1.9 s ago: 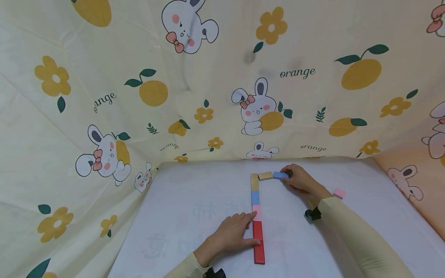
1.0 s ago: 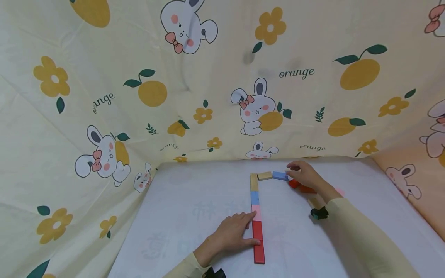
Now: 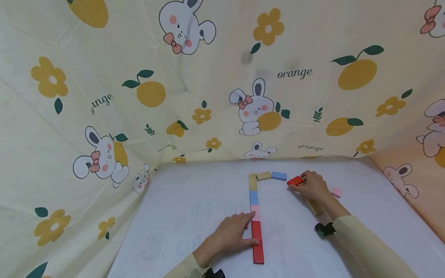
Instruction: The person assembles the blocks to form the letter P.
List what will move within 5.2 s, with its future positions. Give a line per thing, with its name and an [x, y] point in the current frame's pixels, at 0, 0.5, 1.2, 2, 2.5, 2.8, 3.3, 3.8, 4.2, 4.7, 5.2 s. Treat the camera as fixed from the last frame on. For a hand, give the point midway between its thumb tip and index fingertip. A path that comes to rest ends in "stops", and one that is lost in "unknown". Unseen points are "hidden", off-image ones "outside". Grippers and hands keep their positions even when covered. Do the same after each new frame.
right hand: [300, 183] [300, 184] [297, 186] [296, 186] [296, 186] [296, 186] [296, 186] [303, 181] [318, 181] [336, 187] [342, 194]

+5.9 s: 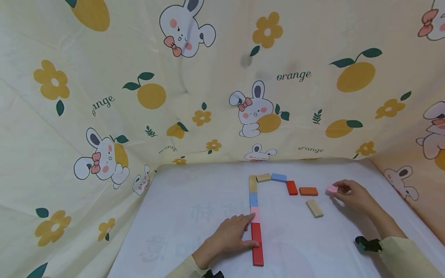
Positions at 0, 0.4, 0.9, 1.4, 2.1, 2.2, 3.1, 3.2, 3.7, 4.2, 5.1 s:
small pink block: [332, 190] [318, 187] [302, 188] [287, 193] [269, 200] [267, 201] [262, 203] stops
right hand: [336, 191] [322, 189] [306, 190] [291, 193] [273, 201] [272, 202] [266, 204] [266, 204] [265, 205] [272, 203] [308, 201]

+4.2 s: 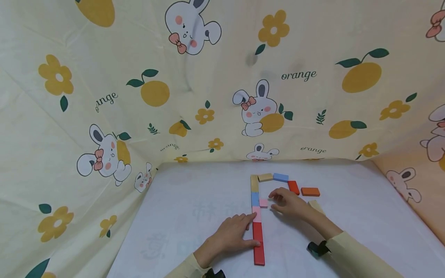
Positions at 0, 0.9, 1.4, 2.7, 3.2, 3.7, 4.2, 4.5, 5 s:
plain wooden block: [316, 206] [315, 207] [315, 207] [298, 203] [286, 202] [278, 203] [274, 203] stops
right hand: [274, 203] [310, 202] [318, 208] [303, 205] [290, 204] [282, 203] [278, 203] stops

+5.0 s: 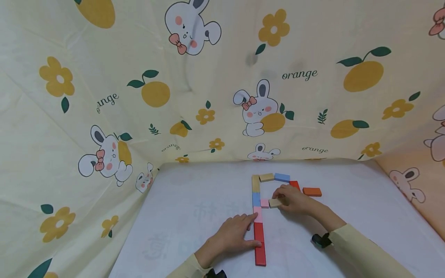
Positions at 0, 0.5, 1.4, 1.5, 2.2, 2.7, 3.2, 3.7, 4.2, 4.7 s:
orange block: [312, 192] [312, 192] [312, 192] [312, 192] [312, 192] [311, 190] [313, 190] [315, 192] [303, 198] [297, 199]
right hand: [279, 204] [279, 203] [305, 193] [309, 192] [319, 196] [316, 194] [318, 193] [320, 196] [308, 200] [302, 202]

